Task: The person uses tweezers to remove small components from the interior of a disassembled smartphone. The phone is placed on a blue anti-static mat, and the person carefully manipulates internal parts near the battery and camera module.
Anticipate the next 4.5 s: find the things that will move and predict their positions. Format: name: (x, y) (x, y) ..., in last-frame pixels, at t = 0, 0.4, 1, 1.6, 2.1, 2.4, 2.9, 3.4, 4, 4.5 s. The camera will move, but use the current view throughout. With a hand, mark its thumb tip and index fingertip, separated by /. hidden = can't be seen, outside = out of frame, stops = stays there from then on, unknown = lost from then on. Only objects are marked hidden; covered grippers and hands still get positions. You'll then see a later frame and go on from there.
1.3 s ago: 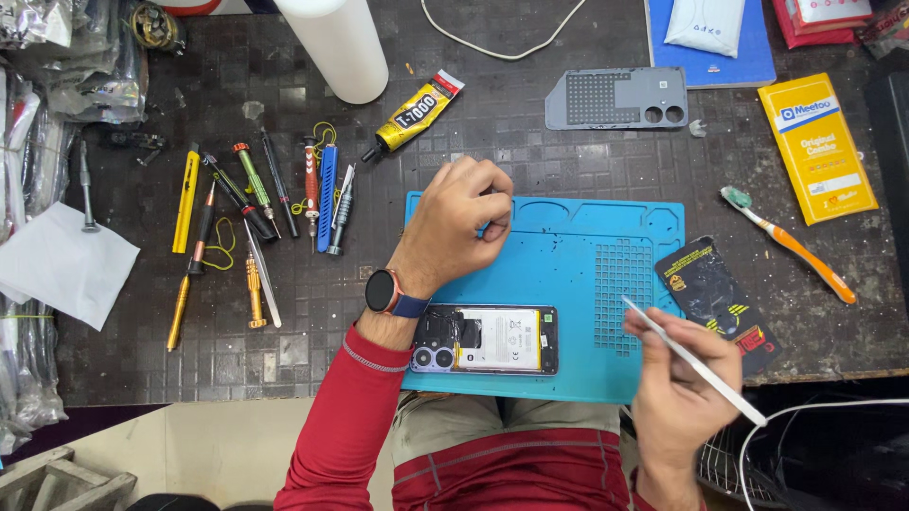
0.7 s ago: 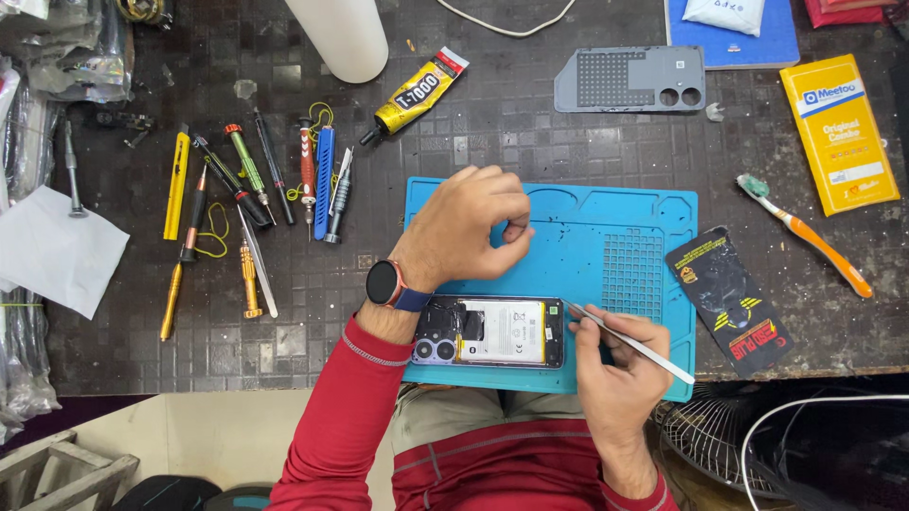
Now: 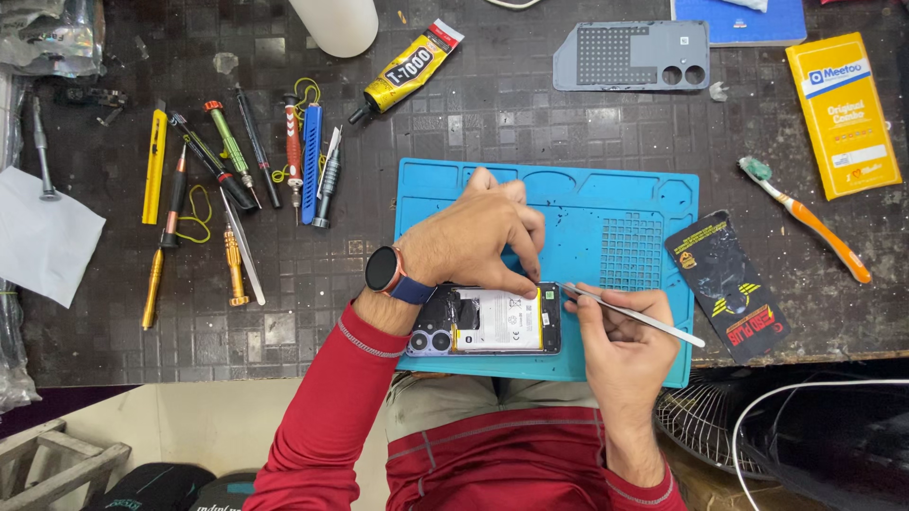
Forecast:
silver tweezers: (632, 314) (628, 311) (626, 315) (653, 321) (650, 326) stops
left hand: (527, 305)/(523, 287) (528, 307)/(524, 289) (529, 306)/(527, 290) (548, 293)/(535, 283) (546, 275)/(537, 276) (556, 274)/(544, 273) (547, 270)/(540, 276) (518, 247)/(509, 241) (464, 319)/(428, 258) (495, 360)/(484, 279)
right hand: (585, 300)/(608, 297) (584, 298)/(607, 294) (580, 299)/(604, 298) (608, 298)/(635, 297) (604, 302)/(632, 303) (605, 304)/(633, 304) stops

